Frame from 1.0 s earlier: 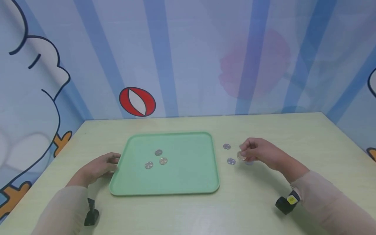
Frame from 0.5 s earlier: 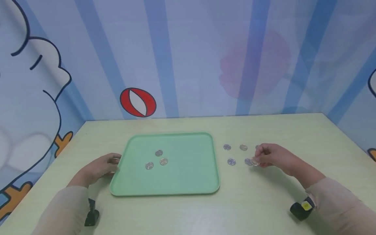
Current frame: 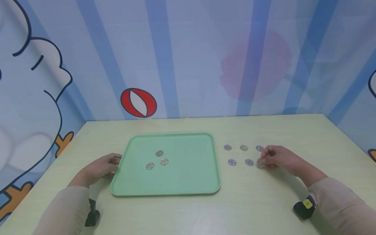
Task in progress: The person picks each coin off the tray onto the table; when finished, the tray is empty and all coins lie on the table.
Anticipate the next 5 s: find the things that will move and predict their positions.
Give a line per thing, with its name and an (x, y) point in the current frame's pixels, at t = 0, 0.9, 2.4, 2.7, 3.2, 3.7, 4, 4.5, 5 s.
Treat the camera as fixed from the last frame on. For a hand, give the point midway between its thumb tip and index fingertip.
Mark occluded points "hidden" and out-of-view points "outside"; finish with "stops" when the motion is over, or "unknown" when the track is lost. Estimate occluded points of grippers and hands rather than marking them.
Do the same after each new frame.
right hand: (255, 156) (260, 156) (221, 151) (210, 150) (193, 151) (180, 154) (173, 154) (165, 157) (164, 158)

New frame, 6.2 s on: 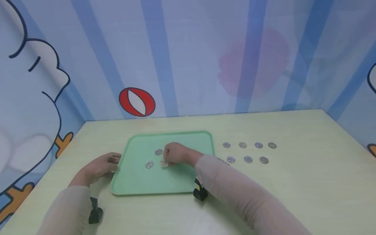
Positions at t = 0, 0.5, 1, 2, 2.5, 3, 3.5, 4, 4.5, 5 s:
silver coin: (164, 163) (166, 166) (179, 162) (208, 160) (229, 159) (251, 158) (268, 157) (278, 159) stops
right hand: (167, 157) (168, 160) (180, 158) (207, 154) (227, 153) (246, 153) (262, 152) (271, 153) stops

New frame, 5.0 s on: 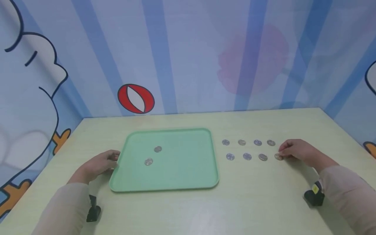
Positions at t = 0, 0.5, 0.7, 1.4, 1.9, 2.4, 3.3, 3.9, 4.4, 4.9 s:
right hand: (271, 150) (268, 146) (260, 146) (235, 148) (214, 147) (196, 146) (166, 154) (155, 155) (151, 157) (152, 158)

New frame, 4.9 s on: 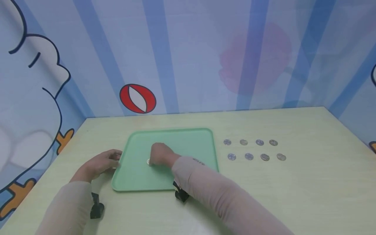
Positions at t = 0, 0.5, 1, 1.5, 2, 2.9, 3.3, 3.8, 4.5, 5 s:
silver coin: (150, 161) (153, 162) (159, 163) (168, 163) (181, 165) (216, 158) (229, 156) (236, 161) (236, 169) (237, 172)
right hand: (154, 158) (159, 154) (162, 158) (170, 157) (181, 159) (214, 153) (227, 150) (234, 155) (232, 162) (231, 165)

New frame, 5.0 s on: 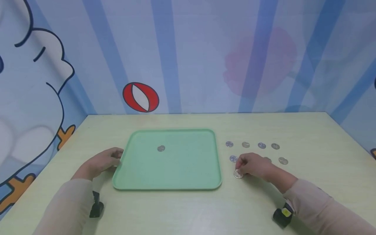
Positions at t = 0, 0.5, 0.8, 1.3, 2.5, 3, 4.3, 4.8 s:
right hand: (233, 167) (233, 166) (234, 165) (228, 160) (192, 151) (180, 149) (163, 146) (163, 146)

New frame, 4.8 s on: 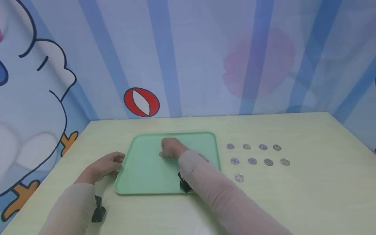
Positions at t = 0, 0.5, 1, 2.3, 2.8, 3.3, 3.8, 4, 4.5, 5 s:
silver coin: (162, 153) (164, 155) (165, 156) (184, 158) (201, 162) (225, 162) (246, 166) (251, 169) (257, 177) (258, 177)
right hand: (164, 150) (167, 150) (168, 152) (186, 153) (201, 157) (223, 156) (243, 159) (246, 162) (252, 169) (252, 170)

